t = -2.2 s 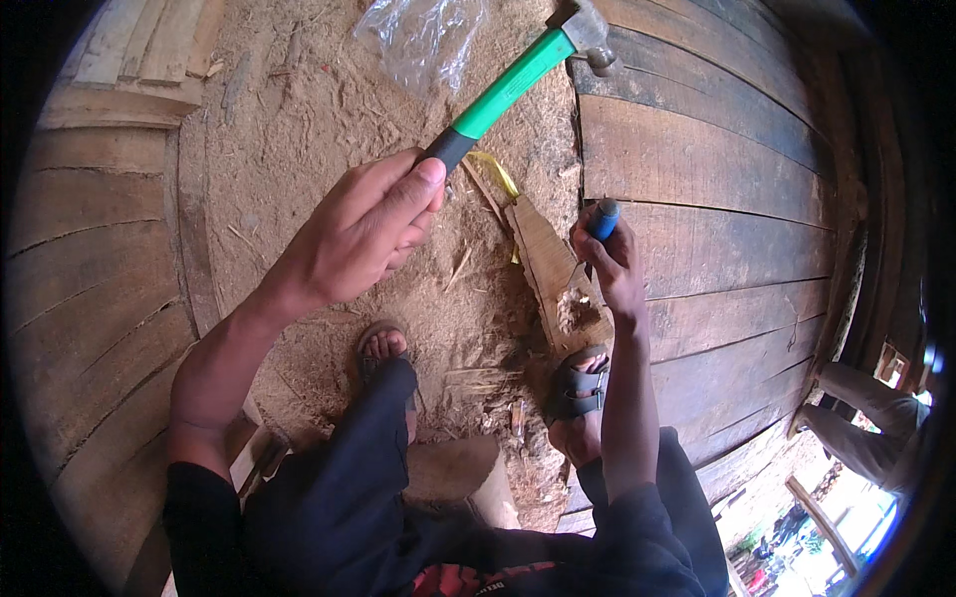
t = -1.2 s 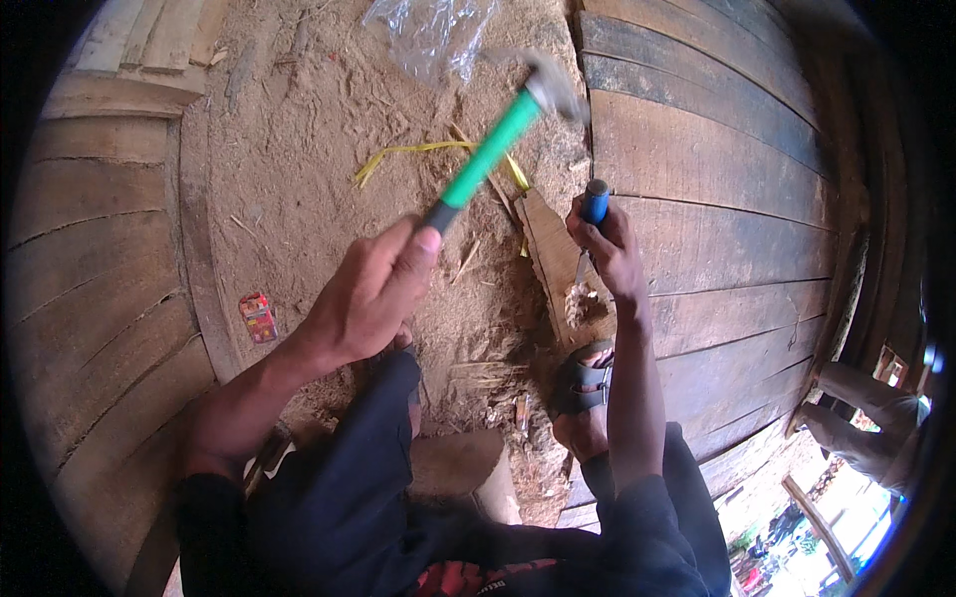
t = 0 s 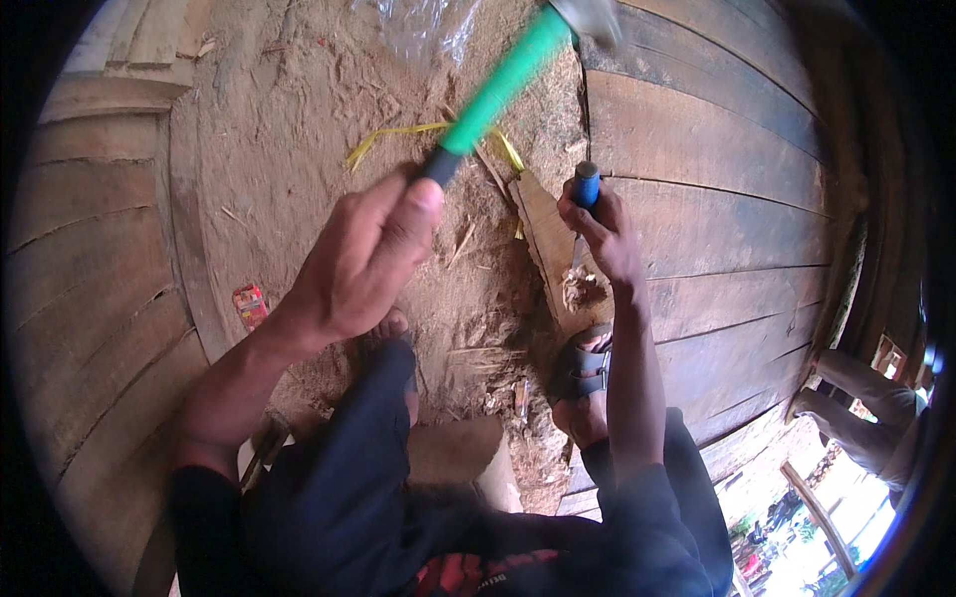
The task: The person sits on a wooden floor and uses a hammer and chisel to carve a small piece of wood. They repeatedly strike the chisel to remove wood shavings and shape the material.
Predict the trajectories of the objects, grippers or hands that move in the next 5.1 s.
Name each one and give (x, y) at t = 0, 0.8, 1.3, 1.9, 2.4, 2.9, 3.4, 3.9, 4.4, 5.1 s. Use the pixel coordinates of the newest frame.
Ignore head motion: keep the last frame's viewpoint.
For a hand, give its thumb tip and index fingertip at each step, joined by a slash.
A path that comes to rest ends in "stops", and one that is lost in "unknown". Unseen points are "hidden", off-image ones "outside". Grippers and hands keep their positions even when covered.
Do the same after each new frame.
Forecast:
claw hammer with green and black handle: (496, 93) (514, 165) (507, 187) (506, 199) (479, 110) (481, 83) (505, 143) (505, 185) (451, 86) (481, 123)
chisel with blue handle: (583, 206) (583, 209) (580, 210) (579, 212) (576, 208) (579, 210) (580, 212) (579, 213) (579, 221) (600, 226)
left hand: (431, 194)/(420, 233) (447, 216)/(418, 247) (447, 230)/(428, 256) (452, 243)/(426, 268) (439, 216)/(418, 245) (424, 188)/(413, 233) (438, 204)/(418, 239) (448, 228)/(419, 250) (419, 189)/(426, 229) (426, 208)/(428, 236)
right hand: (560, 206)/(566, 204) (561, 204)/(568, 205) (558, 206)/(566, 208) (559, 209)/(564, 209) (556, 208)/(562, 208) (555, 211)/(563, 210) (559, 212)/(564, 212) (560, 214)/(565, 214) (559, 221)/(566, 221) (582, 220)/(585, 218)

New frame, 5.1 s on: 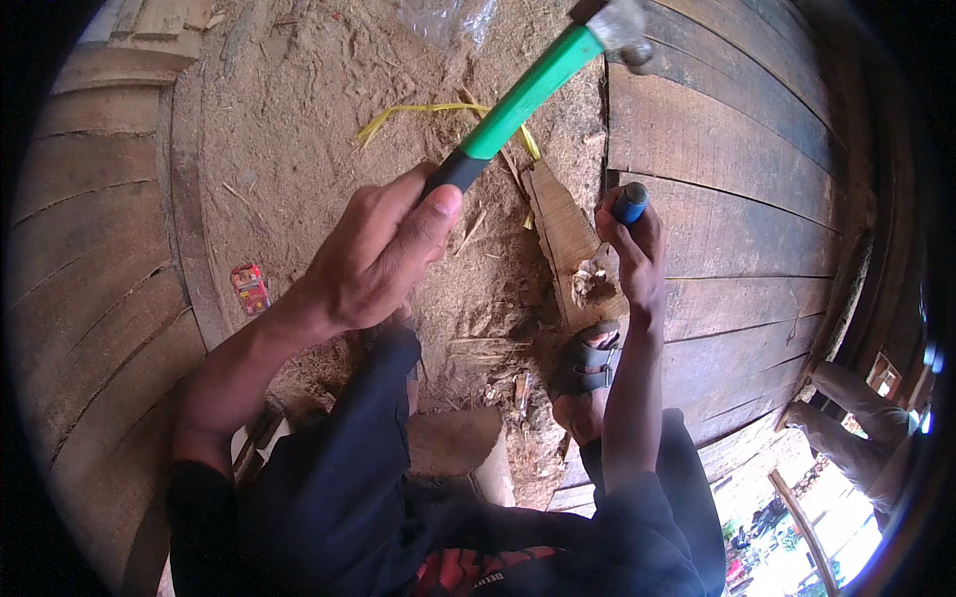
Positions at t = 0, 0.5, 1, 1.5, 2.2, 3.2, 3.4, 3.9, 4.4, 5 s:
claw hammer with green and black handle: (515, 104) (553, 119) (541, 153) (564, 174) (543, 109) (556, 190) (538, 149) (555, 162) (517, 114) (526, 121)
chisel with blue handle: (620, 222) (617, 209) (611, 201) (613, 203) (617, 200) (608, 209) (608, 208) (610, 211) (637, 223) (641, 226)
left hand: (452, 190)/(448, 221) (492, 219)/(463, 240) (481, 212)/(448, 249) (504, 212)/(458, 246) (501, 190)/(470, 235) (495, 234)/(454, 260) (488, 231)/(453, 259) (489, 228)/(462, 252) (461, 187)/(450, 227) (467, 193)/(457, 234)
right hand: (602, 214)/(605, 213) (600, 198)/(602, 199) (593, 193)/(597, 192) (592, 192)/(597, 191) (594, 191)/(599, 190) (584, 201)/(594, 200) (586, 203)/(596, 202) (587, 206)/(596, 205) (620, 213)/(625, 209) (626, 212)/(632, 213)

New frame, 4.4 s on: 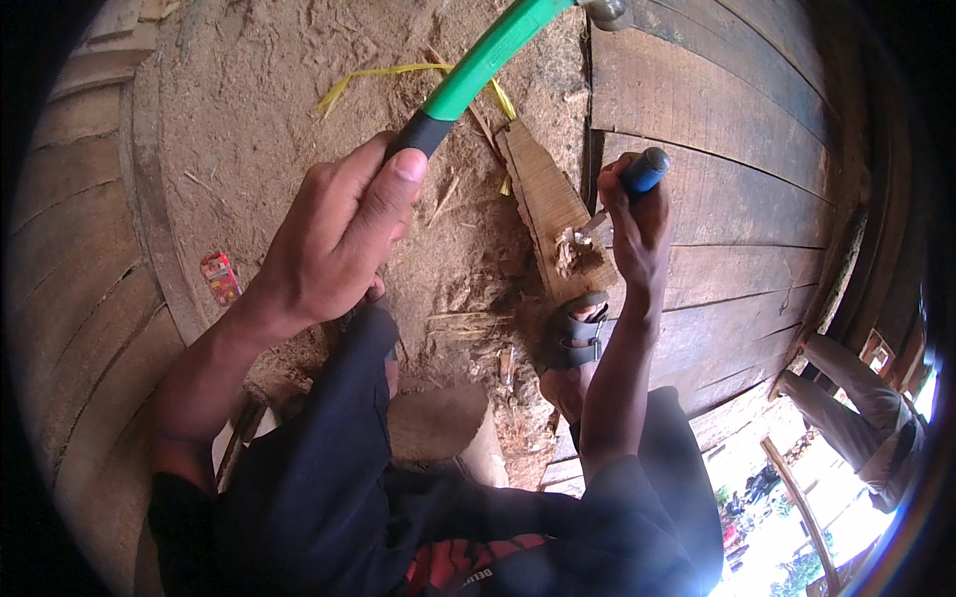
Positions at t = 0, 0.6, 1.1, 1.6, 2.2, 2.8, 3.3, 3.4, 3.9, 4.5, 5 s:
claw hammer with green and black handle: (478, 66) (489, 72) (580, 50) (580, 42) (605, 110) (580, 127) (563, 105) (557, 147) (590, 59) (590, 70) (608, 72)
chisel with blue handle: (626, 188) (630, 191) (641, 190) (638, 194) (631, 182) (625, 173) (620, 173) (625, 177) (611, 193) (647, 199) (648, 199)
left hand: (412, 153)/(407, 200) (420, 160)/(416, 207) (487, 140)/(458, 174) (491, 126)/(461, 164) (514, 198)/(458, 215) (513, 173)/(465, 202) (492, 200)/(450, 224) (486, 204)/(442, 220) (509, 149)/(456, 184) (502, 149)/(451, 183) (516, 146)/(458, 184)
right hand: (606, 177)/(612, 173) (613, 176)/(619, 177) (624, 170)/(630, 173) (621, 174)/(625, 176) (610, 164)/(616, 168) (605, 159)/(610, 160) (598, 161)/(605, 160) (601, 161)/(607, 160) (597, 177)/(602, 174) (633, 180)/(638, 180) (633, 180)/(637, 180)

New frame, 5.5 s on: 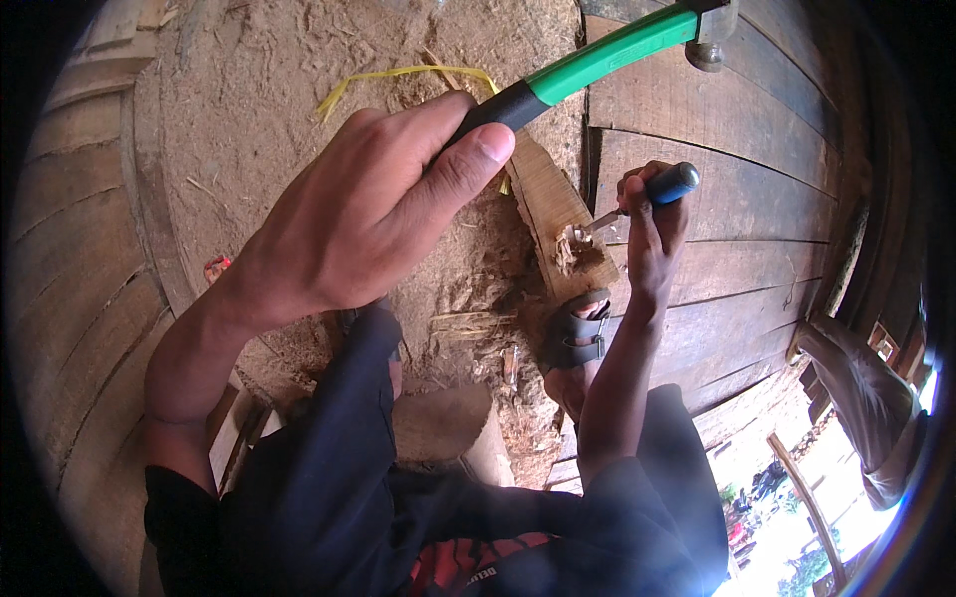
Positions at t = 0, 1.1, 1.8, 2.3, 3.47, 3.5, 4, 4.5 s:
claw hammer with green and black handle: (592, 61) (589, 69) (661, 135) (638, 152) (636, 153) (637, 149) (609, 72) (604, 106)
chisel with blue handle: (647, 197) (646, 192) (641, 183) (647, 184) (636, 184) (636, 183) (635, 216) (658, 219)
left hand: (499, 138)/(446, 182) (491, 144)/(440, 178) (582, 191)/(519, 185) (578, 197)/(519, 203) (573, 199)/(518, 191) (567, 195)/(513, 191) (529, 151)/(471, 183) (526, 171)/(463, 189)
right hand: (629, 180)/(636, 180) (631, 172)/(635, 176) (621, 162)/(629, 168) (632, 162)/(636, 169) (622, 165)/(627, 167) (619, 165)/(624, 168) (621, 202)/(630, 197) (653, 197)/(655, 200)

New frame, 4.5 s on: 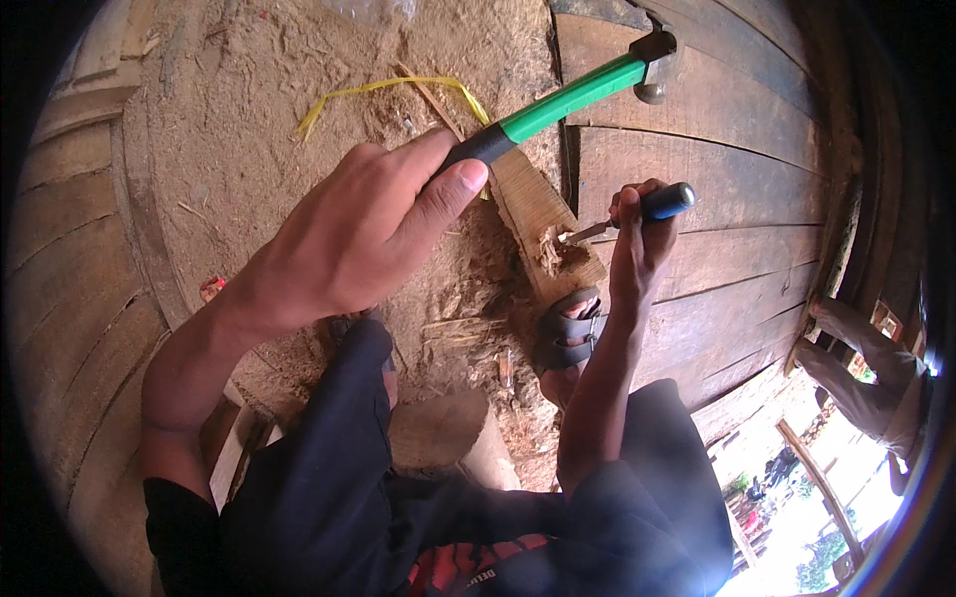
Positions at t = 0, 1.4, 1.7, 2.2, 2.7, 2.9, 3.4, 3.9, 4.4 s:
claw hammer with green and black handle: (559, 104) (543, 91) (607, 93) (620, 185) (681, 173) (652, 180) (638, 173) (626, 188) (634, 154)
left hand: (481, 178)/(428, 200) (470, 166)/(429, 185) (509, 171)/(446, 192) (541, 235)/(483, 231) (568, 257)/(509, 245) (553, 250)/(496, 241) (552, 237)/(518, 205) (555, 246)/(503, 235) (557, 219)/(505, 224)
right hand: (630, 191)/(633, 195) (645, 194)/(648, 198) (619, 189)/(626, 193) (619, 186)/(627, 193) (619, 186)/(626, 189) (619, 185)/(625, 190) (613, 180)/(620, 188) (615, 180)/(619, 188) (610, 178)/(615, 182)

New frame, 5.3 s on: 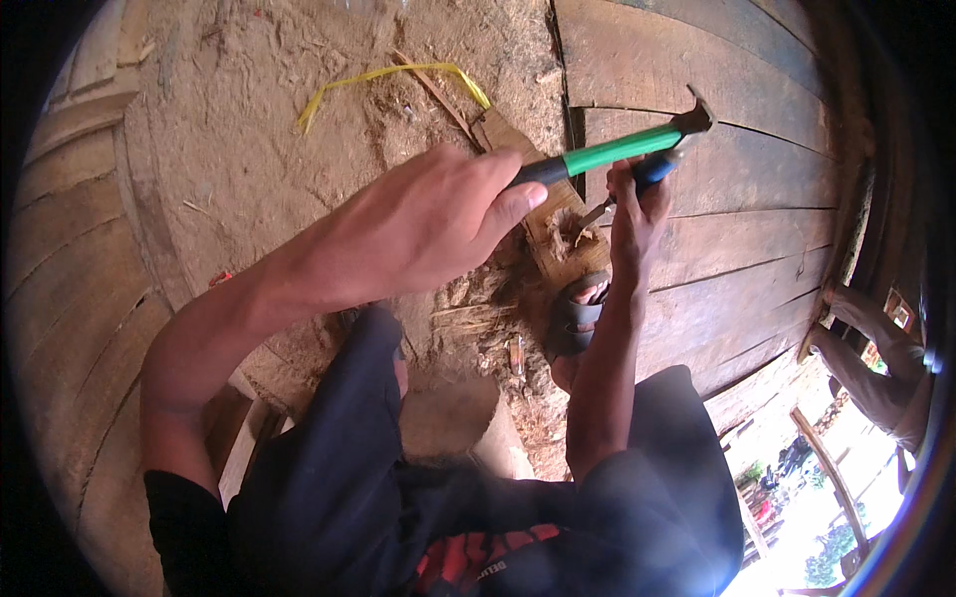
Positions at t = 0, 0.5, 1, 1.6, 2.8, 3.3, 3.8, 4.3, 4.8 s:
claw hammer with green and black handle: (606, 152) (564, 80) (555, 66) (484, 137) (466, 140) (453, 134) (467, 123) (715, 179) (707, 188)
chisel with blue handle: (632, 184) (662, 197) (634, 187) (581, 169) (625, 178) (688, 226) (665, 222) (658, 220) (666, 211)
left hand: (553, 194)/(504, 191) (495, 145)/(442, 171) (468, 156)/(428, 185) (420, 240)/(412, 261) (422, 216)/(410, 242) (414, 209)/(401, 241) (420, 202)/(412, 231) (586, 238)/(513, 230) (607, 241)/(532, 223)
right hand: (619, 162)/(626, 166) (652, 177)/(662, 173) (614, 170)/(622, 168) (554, 166)/(562, 160) (615, 163)/(621, 156) (688, 202)/(699, 204) (648, 199)/(669, 197) (636, 193)/(650, 193) (647, 186)/(657, 187)

